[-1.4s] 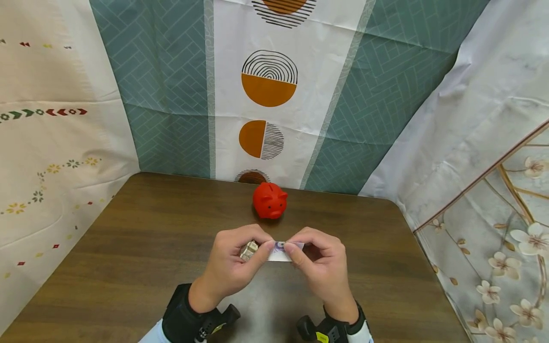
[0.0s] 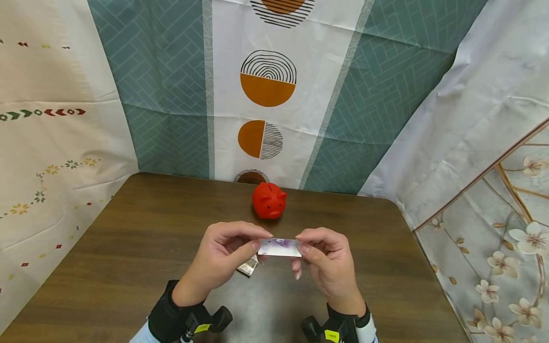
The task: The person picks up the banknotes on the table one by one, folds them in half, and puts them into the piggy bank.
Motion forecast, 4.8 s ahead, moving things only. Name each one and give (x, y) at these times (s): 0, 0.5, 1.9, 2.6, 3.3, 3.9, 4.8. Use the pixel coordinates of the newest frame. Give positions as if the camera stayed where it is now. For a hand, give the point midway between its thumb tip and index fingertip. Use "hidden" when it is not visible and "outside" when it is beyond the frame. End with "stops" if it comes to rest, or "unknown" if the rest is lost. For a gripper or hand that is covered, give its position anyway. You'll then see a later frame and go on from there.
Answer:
left hand: (261, 241) (263, 248) (273, 251) (271, 249) (274, 249) (272, 245) (267, 241)
right hand: (298, 244) (289, 250) (281, 253) (284, 250) (279, 247) (282, 245) (286, 241)

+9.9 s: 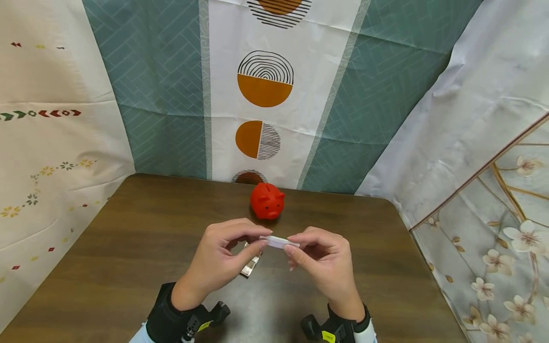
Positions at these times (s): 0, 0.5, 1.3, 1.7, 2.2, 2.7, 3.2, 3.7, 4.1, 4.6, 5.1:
purple and white banknote: (279, 242) (278, 240) (282, 238) (282, 237) (286, 219) (281, 181) (278, 180) (276, 182) hidden hidden hidden
left hand: (267, 242) (264, 238) (266, 234) (266, 232) (259, 217) (263, 196) stops
right hand: (286, 246) (287, 245) (288, 241) (289, 238) (293, 221) (281, 178) (276, 175) (276, 181) (274, 185) (269, 189) (268, 192)

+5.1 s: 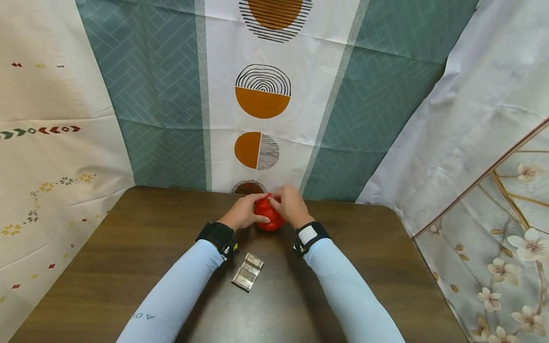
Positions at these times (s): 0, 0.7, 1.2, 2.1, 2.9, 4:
brown banknote: (248, 272) (248, 272) (246, 271) (248, 265) (281, 242) (287, 248)
left hand: (266, 207) (254, 211) (238, 272) (242, 267) (257, 240) (257, 248)
right hand: (267, 202) (264, 202) (240, 260) (246, 264) (296, 244) (312, 247)

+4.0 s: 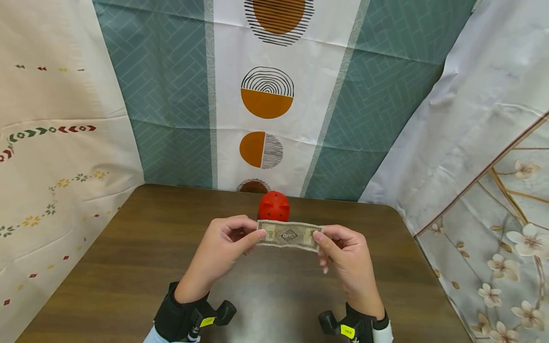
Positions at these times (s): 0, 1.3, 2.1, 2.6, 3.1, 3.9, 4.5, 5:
brown banknote: (289, 235) (290, 234) (288, 239) (287, 236) (286, 250) (276, 259) (287, 238) (287, 240)
left hand: (261, 237) (259, 235) (262, 238) (259, 235) (270, 241) (271, 244) (268, 235) (270, 239)
right hand: (313, 237) (312, 238) (312, 242) (313, 234) (299, 249) (285, 260) (291, 239) (293, 239)

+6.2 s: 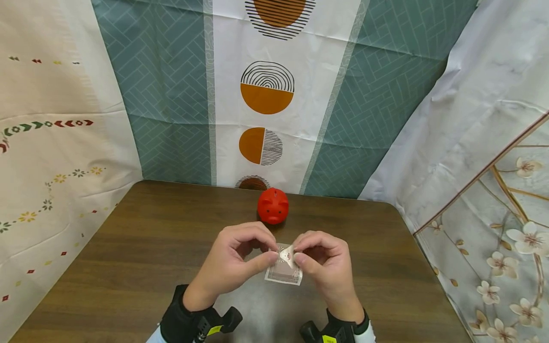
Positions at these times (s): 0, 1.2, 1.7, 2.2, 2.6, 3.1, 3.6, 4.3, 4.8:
brown banknote: (285, 263) (287, 261) (288, 260) (288, 258) (288, 239) (292, 238) (288, 249) (289, 256) (288, 254)
left hand: (273, 254) (281, 252) (281, 250) (278, 248) (282, 244) (286, 244) (281, 245) stops
right hand: (293, 251) (286, 251) (290, 250) (294, 247) (295, 236) (288, 236) (291, 241) (288, 248) (295, 245)

